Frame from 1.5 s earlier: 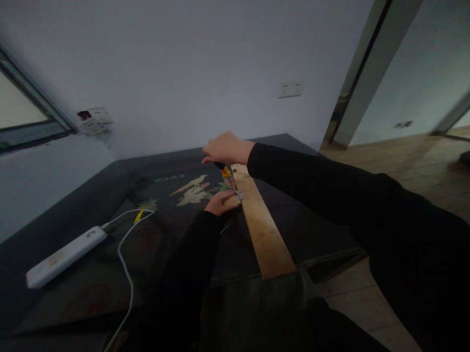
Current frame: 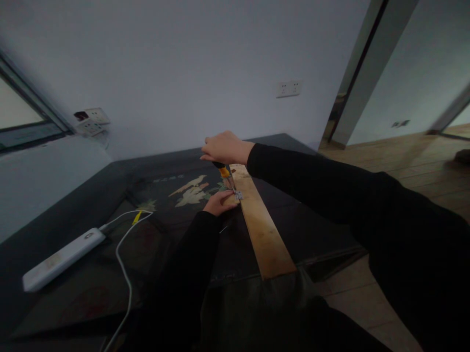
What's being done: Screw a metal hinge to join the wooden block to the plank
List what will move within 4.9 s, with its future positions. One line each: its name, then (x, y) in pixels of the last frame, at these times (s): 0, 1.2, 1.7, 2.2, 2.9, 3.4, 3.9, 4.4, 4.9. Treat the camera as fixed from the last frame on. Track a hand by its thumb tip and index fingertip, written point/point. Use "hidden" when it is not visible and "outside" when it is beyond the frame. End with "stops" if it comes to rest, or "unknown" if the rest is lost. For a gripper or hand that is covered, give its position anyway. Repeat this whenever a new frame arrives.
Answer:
yellow and black screwdriver: (224, 172) (224, 173) (225, 173) (226, 170) (230, 158) (273, 176) stops
small metal screw: (223, 229) (223, 229) (223, 229) (223, 229) (223, 229) (223, 229) (223, 229) (225, 227) (230, 196)
left hand: (237, 207)/(235, 193) (236, 206)/(235, 193) (236, 206)/(235, 193) (236, 206)/(235, 194) (237, 206)/(236, 191) (237, 206)/(235, 189) (237, 202)/(234, 186) (224, 230)/(223, 229) (237, 203)/(236, 199)
right hand: (201, 157)/(209, 154) (206, 161)/(207, 158) (206, 164)/(208, 156) (212, 158)/(212, 154) (225, 143)/(229, 140) (289, 162)/(290, 168) (292, 165)/(293, 169) (287, 170)/(293, 168) (285, 170)/(291, 169)

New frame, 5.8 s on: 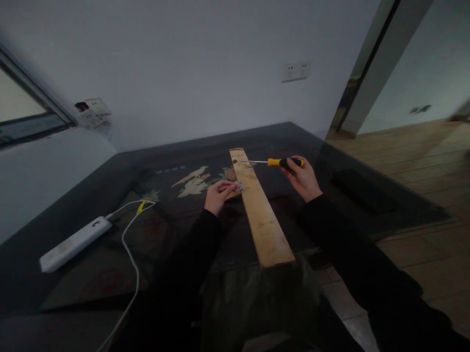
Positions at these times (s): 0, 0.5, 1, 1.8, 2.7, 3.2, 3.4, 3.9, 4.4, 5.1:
yellow and black screwdriver: (275, 162) (274, 163) (275, 163) (269, 161) (256, 163) (244, 161) (230, 163) (218, 163) stops
left hand: (237, 185)/(234, 186) (234, 182)/(232, 181) (237, 185)/(237, 185) (236, 188)/(237, 184) (237, 188)/(237, 185) (236, 188)/(237, 186) (236, 188)/(237, 186) (237, 188)/(236, 187) (239, 197)/(235, 180) (239, 197)/(238, 184)
right hand: (288, 160)/(294, 159) (286, 161)/(293, 160) (287, 161)/(294, 159) (281, 150)/(290, 142) (261, 153)/(269, 140) (241, 158)/(241, 139) (226, 160)/(220, 143) (208, 160)/(195, 149) (208, 161)/(196, 149) (208, 157)/(201, 145)

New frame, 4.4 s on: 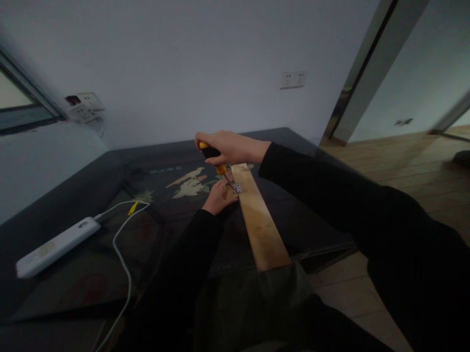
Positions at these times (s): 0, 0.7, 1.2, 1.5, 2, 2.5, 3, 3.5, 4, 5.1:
right hand: (208, 163)/(197, 150) (209, 159)/(202, 146) (210, 157)/(204, 148) (211, 156)/(203, 145) (214, 148)/(212, 139) (215, 150)/(212, 142) (214, 151)/(212, 143) (207, 155)/(204, 149) (197, 158)/(197, 147) (197, 157)/(198, 148)

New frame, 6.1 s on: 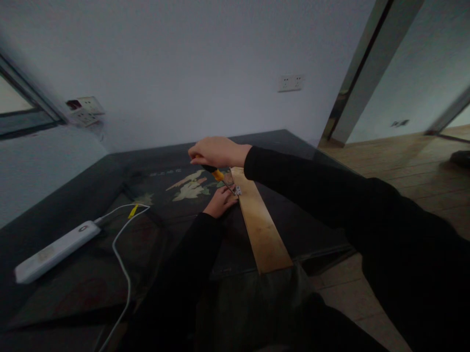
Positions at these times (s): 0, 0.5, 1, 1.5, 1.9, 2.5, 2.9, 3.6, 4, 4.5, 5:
yellow and black screwdriver: (217, 174) (220, 174) (221, 174) (223, 175) (223, 175) (226, 173) (226, 171) (226, 171) (224, 166) (252, 148) (297, 191)
left hand: (236, 201)/(236, 186) (237, 201)/(237, 186) (237, 201)/(237, 186) (238, 202)/(239, 187) (232, 201)/(231, 189) (232, 203)/(235, 195) (231, 203)/(234, 196) (231, 202)/(234, 196) (231, 202)/(234, 196) (231, 202)/(234, 194) (237, 198)/(241, 195)
right hand: (192, 163)/(194, 162) (195, 164)/(198, 160) (194, 161)/(202, 160) (194, 166)/(199, 162) (197, 167)/(201, 161) (203, 163)/(207, 157) (210, 160)/(207, 154) (211, 159)/(209, 152) (210, 152)/(208, 144) (259, 127)/(266, 126) (308, 195)/(301, 191)

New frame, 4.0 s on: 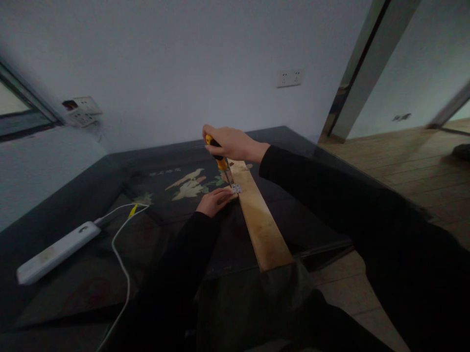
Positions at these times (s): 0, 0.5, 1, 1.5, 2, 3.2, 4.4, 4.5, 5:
yellow and black screwdriver: (221, 163) (249, 145) (293, 189) (309, 181) (310, 182) (309, 183) (315, 181) stops
long wooden plank: (256, 210) (256, 210) (256, 210) (256, 210) (256, 210) (256, 210) (257, 206) (258, 206) (269, 196)
small wooden block: (229, 193) (229, 193) (229, 193) (229, 193) (229, 193) (229, 193) (231, 192) (232, 192) (242, 187)
small metal hinge: (236, 188) (236, 188) (236, 188) (236, 188) (236, 188) (236, 188) (238, 187) (239, 188) (250, 182)
left hand: (230, 200)/(233, 194) (230, 200)/(233, 192) (236, 196)/(239, 193) (243, 207)/(248, 205) (243, 208)/(248, 206) (246, 210)/(249, 208) (255, 212)/(252, 200) (256, 213)/(252, 199) (271, 206)/(266, 193)
right hand: (207, 150)/(205, 142) (255, 123)/(263, 122) (306, 192)/(300, 188) (313, 191)/(307, 185) (314, 191)/(308, 185) (312, 193)/(306, 187) (272, 205)/(268, 194) (271, 208)/(266, 194) (279, 201)/(275, 190)

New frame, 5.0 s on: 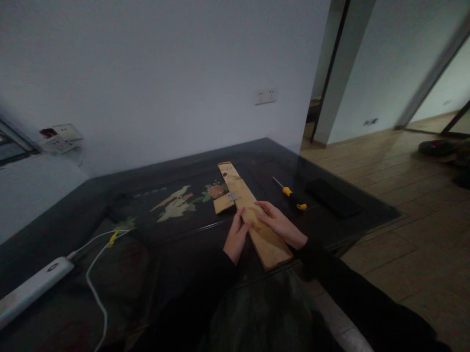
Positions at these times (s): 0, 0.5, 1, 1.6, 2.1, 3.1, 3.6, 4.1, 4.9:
long wooden plank: (250, 210) (260, 203) (259, 197) stops
small wooden block: (222, 203) (233, 195) (235, 190) stops
small metal hinge: (232, 197) (242, 188) (244, 184) (243, 182) stops
left hand: (249, 221)/(246, 208) (261, 209)/(257, 198) (259, 202)/(256, 193) (261, 199)/(255, 191) (246, 208)/(243, 198) (210, 201)/(215, 191) unknown
right hand: (256, 215)/(254, 204) (267, 204)/(264, 196) (265, 202)/(262, 192) (263, 198)/(260, 189) (288, 198)/(282, 187) (203, 209)/(203, 190) unknown

